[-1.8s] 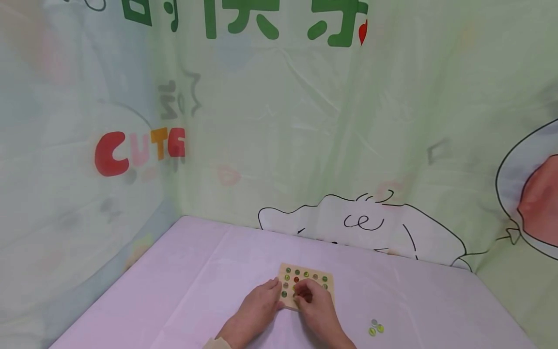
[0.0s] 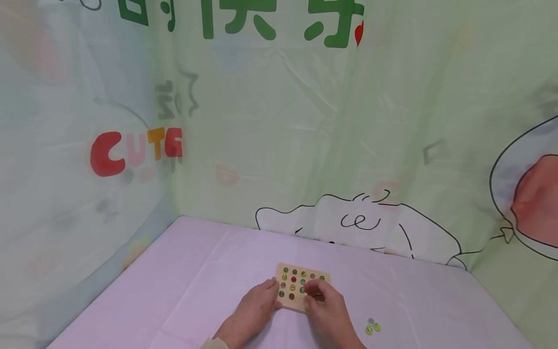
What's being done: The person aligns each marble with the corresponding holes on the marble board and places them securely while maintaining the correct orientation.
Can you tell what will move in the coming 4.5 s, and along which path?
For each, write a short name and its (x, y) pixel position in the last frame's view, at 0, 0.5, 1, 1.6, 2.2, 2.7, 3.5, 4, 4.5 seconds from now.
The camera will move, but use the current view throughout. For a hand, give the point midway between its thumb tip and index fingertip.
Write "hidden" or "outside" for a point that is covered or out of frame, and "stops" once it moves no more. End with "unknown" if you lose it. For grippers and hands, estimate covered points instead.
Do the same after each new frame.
yellow swirl glass marble: (378, 328) (378, 328) (378, 328) (378, 328) (378, 328) (378, 328) (378, 327) (378, 320) (364, 304)
right hand: (318, 292) (330, 292) (344, 294) (363, 301) (384, 309) (391, 318) (389, 323) (391, 318) (380, 308)

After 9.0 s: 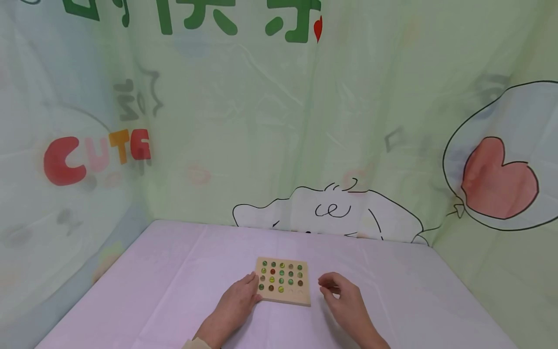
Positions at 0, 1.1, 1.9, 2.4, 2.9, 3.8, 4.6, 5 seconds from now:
clear grayish glass marble: (346, 302) (346, 302) (346, 303) (345, 302) (344, 300) (332, 291) (306, 287) (296, 287)
right hand: (332, 284) (360, 294) (357, 299) (356, 299) (356, 297) (344, 288) (318, 284) (307, 284)

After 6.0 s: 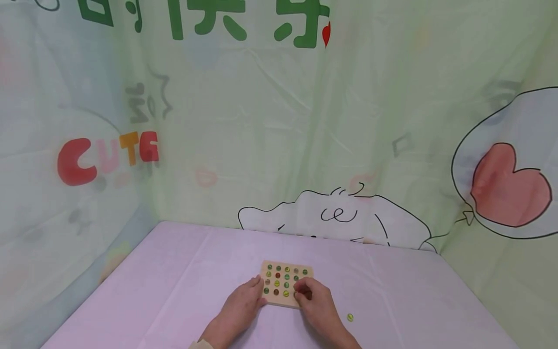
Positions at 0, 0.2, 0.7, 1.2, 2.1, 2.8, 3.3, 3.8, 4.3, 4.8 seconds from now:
yellow-green swirl glass marble: (350, 317) (350, 317) (350, 317) (350, 317) (350, 317) (350, 317) (351, 314) (351, 314) (350, 313) (342, 305)
right hand: (307, 290) (307, 290) (314, 288) (327, 287) (356, 298) (364, 310) (361, 311) (362, 313) (363, 312) (354, 304)

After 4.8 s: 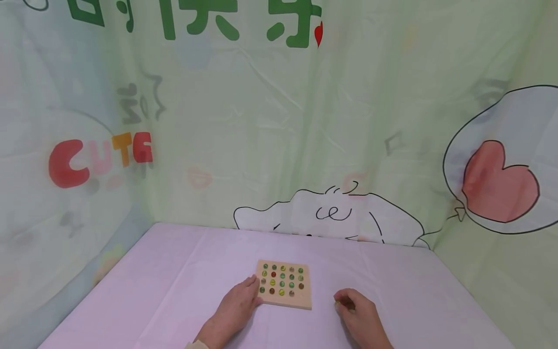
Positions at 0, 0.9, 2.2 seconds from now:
yellow-green swirl glass marble: (337, 302) (317, 293) (301, 292)
right hand: (348, 301) (329, 291) (313, 291)

